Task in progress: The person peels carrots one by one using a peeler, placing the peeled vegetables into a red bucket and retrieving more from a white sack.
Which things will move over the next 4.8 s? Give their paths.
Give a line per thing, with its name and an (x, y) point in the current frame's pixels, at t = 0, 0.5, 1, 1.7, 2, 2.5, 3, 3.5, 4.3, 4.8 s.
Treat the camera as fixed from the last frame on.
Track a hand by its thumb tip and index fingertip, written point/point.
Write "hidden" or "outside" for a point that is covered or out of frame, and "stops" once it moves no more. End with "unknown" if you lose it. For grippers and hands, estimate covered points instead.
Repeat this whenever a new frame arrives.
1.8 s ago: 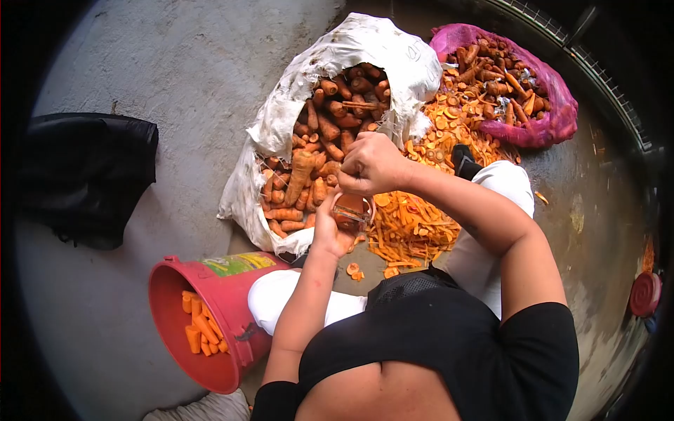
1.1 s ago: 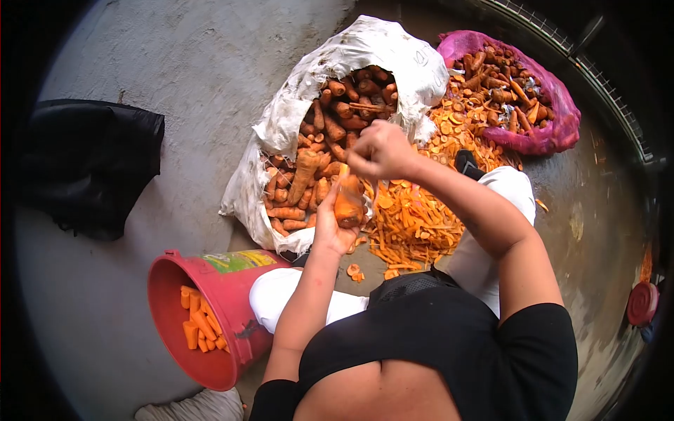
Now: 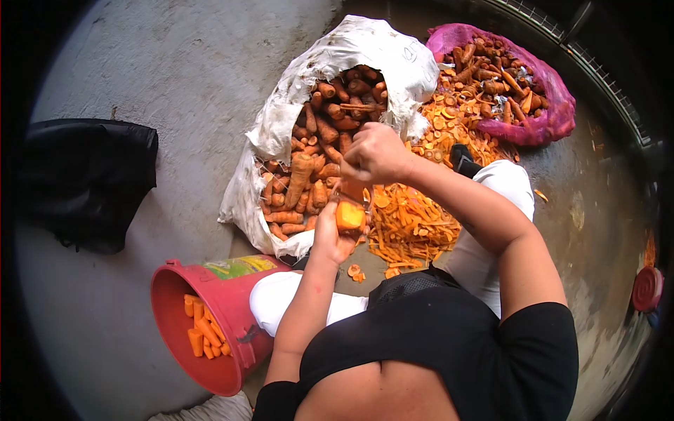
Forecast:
large tapered carrot: (351, 206) (347, 205) (352, 209) (339, 192) (347, 202) (346, 202) (350, 199) (359, 205) (337, 206) (333, 197)
pale Y-shaped peeler: (352, 192) (354, 149) (357, 162) (352, 211) (355, 191) (359, 173) (363, 161) (370, 125) (372, 121) (371, 109)
left hand: (335, 192)/(357, 190) (330, 195)/(352, 197) (332, 195)/(355, 193) (323, 184)/(348, 184) (328, 184)/(354, 187) (330, 190)/(353, 189) (331, 184)/(357, 186) (342, 195)/(364, 197) (321, 195)/(350, 189) (330, 187)/(334, 183)
right hand: (349, 164)/(366, 166) (358, 125)/(367, 137) (356, 133)/(372, 143) (345, 180)/(366, 182) (349, 165)/(362, 170) (350, 150)/(364, 157) (361, 132)/(372, 143) (373, 100)/(383, 118) (375, 97)/(383, 112) (368, 99)/(366, 108)

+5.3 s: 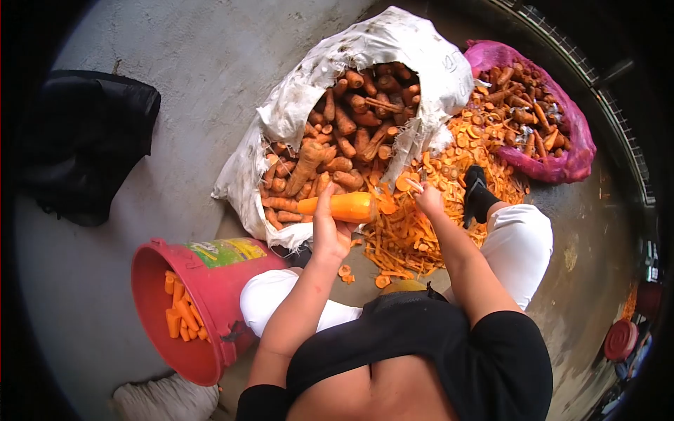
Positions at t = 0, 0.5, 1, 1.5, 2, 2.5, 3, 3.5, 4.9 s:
large tapered carrot: (341, 207) (340, 204) (319, 187) (332, 204) (332, 253) (339, 282) (348, 267) (381, 263) (342, 239)
pale Y-shaped peeler: (414, 187) (415, 181) (431, 192) (433, 173) (427, 191) (429, 194) (421, 222) (400, 224) (386, 251)
red-handled knife: (426, 196) (426, 196) (426, 196) (426, 196) (426, 196) (414, 206) (418, 202) (384, 188) (368, 216)
left hand: (327, 185)/(342, 187) (329, 190)/(341, 194) (311, 177)/(317, 177) (307, 203)/(328, 192) (300, 261)/(328, 234) (314, 292)/(332, 272) (327, 283)/(345, 260) (392, 285)/(383, 258) (330, 256)/(323, 244)
right hand: (414, 191)/(422, 188) (418, 190)/(431, 183) (427, 202)/(434, 203) (426, 184)/(429, 181) (424, 194)/(435, 192) (419, 202)/(418, 201) (411, 201)/(406, 191) (389, 229)/(380, 220) (381, 260)/(374, 254)

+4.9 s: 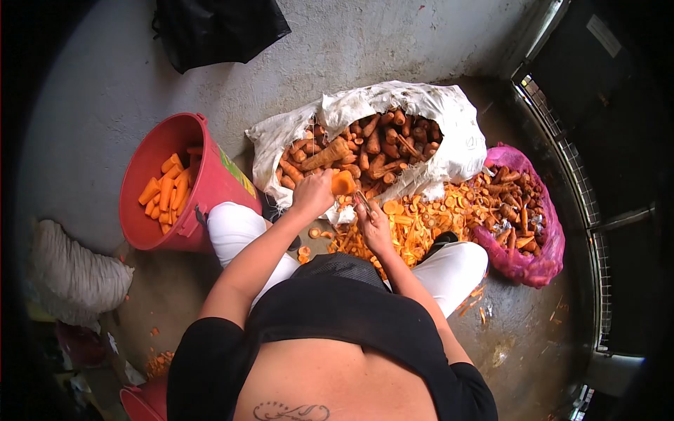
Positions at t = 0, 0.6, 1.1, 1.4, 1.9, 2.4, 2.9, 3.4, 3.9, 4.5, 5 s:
large tapered carrot: (340, 183) (340, 184) (337, 186) (337, 186) (336, 189) (338, 191) (347, 196) (358, 189) (355, 184) (350, 187) (350, 189)
pale Y-shaped peeler: (364, 204) (364, 204) (363, 204) (363, 205) (361, 208) (362, 211) (373, 216) (406, 201) (379, 211) (373, 214) (374, 215)
red-handled knife: (358, 196) (357, 194) (354, 196) (353, 195) (352, 197) (352, 200) (361, 205) (401, 202) (372, 201) (365, 201) (366, 201)
left hand: (326, 190)/(327, 180) (325, 190)/(328, 180) (324, 193)/(328, 178) (331, 193)/(330, 179) (332, 206)/(333, 195) (331, 211)/(334, 205) (330, 215)/(336, 215) (351, 200)/(351, 178) (348, 188)/(347, 176) (344, 192)/(342, 180) (347, 201)/(349, 186)
right hand: (358, 206)/(355, 204) (357, 207)/(355, 210) (355, 206)/(351, 212) (356, 205)/(353, 217) (354, 209)/(355, 220) (355, 211)/(354, 210) (368, 210)/(365, 206) (402, 197)/(398, 197) (373, 210)/(366, 210) (366, 213)/(364, 215) (369, 216)/(368, 216)

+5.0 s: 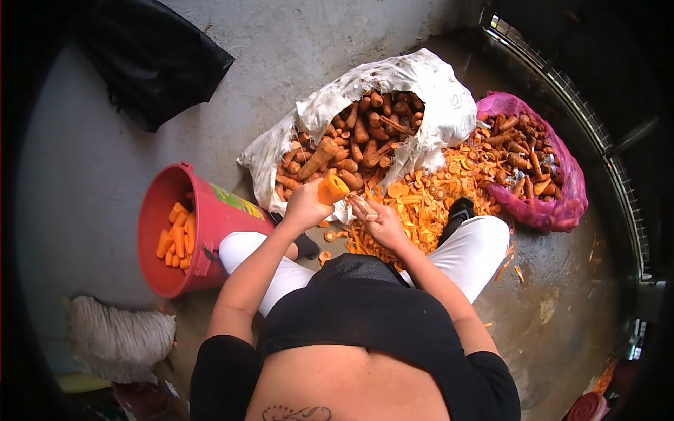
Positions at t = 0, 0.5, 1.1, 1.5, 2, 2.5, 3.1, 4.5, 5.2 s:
large tapered carrot: (332, 189) (314, 188) (324, 186) (332, 194) (334, 199) (324, 204) (330, 193) hidden hidden
pale Y-shaped peeler: (363, 208) (411, 192) (400, 179) (377, 218) (372, 222) (364, 216) (393, 194) (372, 183) (403, 174)
red-handled knife: (351, 197) (405, 208) (394, 192) (359, 206) (352, 210) (354, 205) (387, 188) (370, 188) hidden
left hand: (332, 203)/(330, 187) (317, 201)/(327, 193) (323, 182)/(330, 184) (336, 217)/(339, 198) (341, 220)/(343, 205) (332, 225)/(335, 212) (333, 211)/(320, 188) (182, 195)/(198, 177) (321, 190)/(318, 182)
right hand: (357, 212)/(358, 211) (409, 186)/(398, 200) (394, 180)/(387, 189) (367, 217)/(361, 206) (365, 220)/(361, 210) (357, 219)/(359, 212) (387, 190)/(384, 188) (365, 182)/(364, 183) (408, 177)/(415, 175)

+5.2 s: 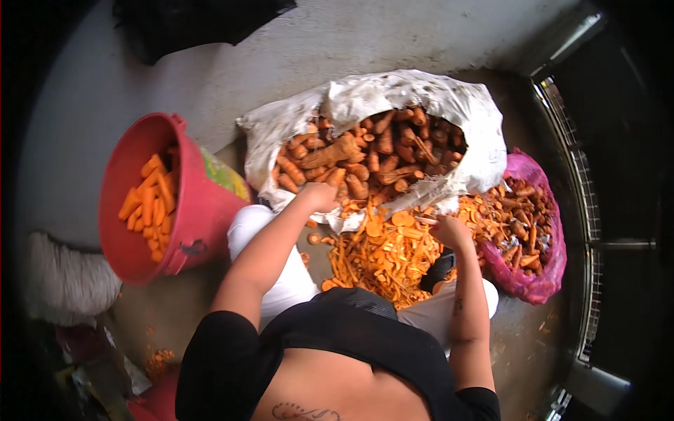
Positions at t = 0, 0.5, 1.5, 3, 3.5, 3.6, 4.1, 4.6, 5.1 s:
pale Y-shaped peeler: (428, 221) (429, 190) (418, 111) (389, 198) (387, 216) (381, 216) (379, 214) (377, 215) (392, 233)
red-handled knife: hidden hidden hidden (386, 214) (376, 204) (369, 204) (366, 203) (365, 200) (387, 226)
slim unpeeled carrot: hidden hidden hidden (352, 173) (338, 181) (340, 181) (343, 182) (340, 183) (346, 199)
left hand: (336, 207)/(333, 192) (337, 149)/(326, 138) (349, 165)/(339, 158) (344, 195)/(337, 171) (326, 190)/(319, 175) (327, 192)/(318, 177) (330, 191)/(320, 174) (322, 190)/(320, 176) (338, 211)/(333, 199)
right hand: (433, 229)/(439, 227) (427, 199)/(434, 199) (413, 116)/(424, 119) (390, 182)/(391, 176) (376, 215)/(374, 201) (368, 215)/(364, 206) (366, 213)/(358, 217) (367, 211)/(357, 221) (388, 234)/(388, 240)

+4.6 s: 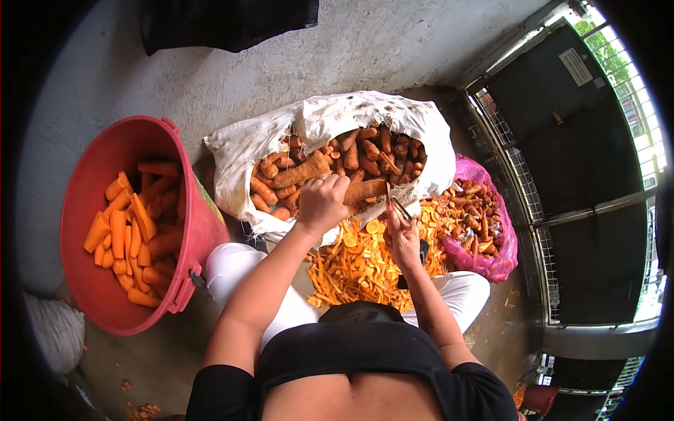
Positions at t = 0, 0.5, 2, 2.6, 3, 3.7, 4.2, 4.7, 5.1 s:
pale Y-shaped peeler: (401, 213) (384, 235) (404, 228) (410, 238) (411, 239) (424, 225) (403, 233) (408, 220) (385, 244)
red-handled knife: (389, 202) (380, 230) (401, 233) (407, 242) (408, 243) (419, 225) (400, 230) (404, 218) (375, 225)
slim unpeeled carrot: (361, 191) (397, 209) (367, 248) (381, 251) (378, 254) (418, 236) (394, 248) (413, 237) (413, 237)
thick peeled carrot: (144, 217) (144, 217) hidden (146, 210) (145, 187) (346, 216) (355, 221) (360, 214) (360, 213)
left hand: (342, 198)/(343, 185) (364, 215)/(359, 204) (160, 180)/(147, 155) (151, 207)/(144, 194) (106, 160)/(145, 149) (365, 225)/(358, 208) (363, 223)/(363, 206) (363, 222)/(362, 204) (368, 227)/(360, 209)
right hand: (393, 211)/(382, 221) (383, 236)/(380, 243) (389, 236)/(391, 233) (397, 243)/(401, 241) (398, 242)/(404, 239) (405, 230)/(408, 223) (393, 238)/(397, 245) (403, 219)/(400, 220) (379, 240)/(375, 229)

